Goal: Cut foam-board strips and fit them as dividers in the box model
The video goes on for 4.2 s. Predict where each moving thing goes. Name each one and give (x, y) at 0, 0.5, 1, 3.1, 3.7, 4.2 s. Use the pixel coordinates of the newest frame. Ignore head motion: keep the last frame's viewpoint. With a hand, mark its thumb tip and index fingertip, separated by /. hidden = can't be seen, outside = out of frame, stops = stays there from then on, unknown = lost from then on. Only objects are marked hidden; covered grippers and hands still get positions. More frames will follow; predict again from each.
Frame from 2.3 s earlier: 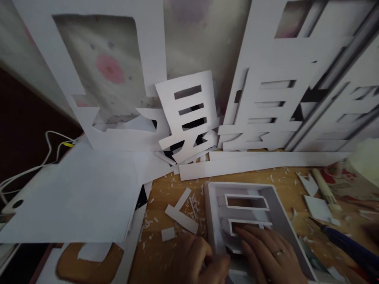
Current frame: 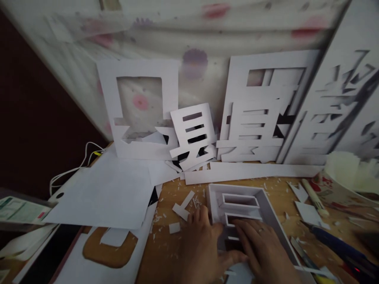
white foam-board box model: (243, 221) (242, 225) (243, 234) (257, 241) stops
left hand: (250, 253)/(226, 234) (246, 262)/(229, 235) (204, 227)/(203, 239) outside outside outside
right hand: (244, 230)/(234, 224) (256, 240)/(245, 224) (273, 254)/(263, 242) outside outside outside

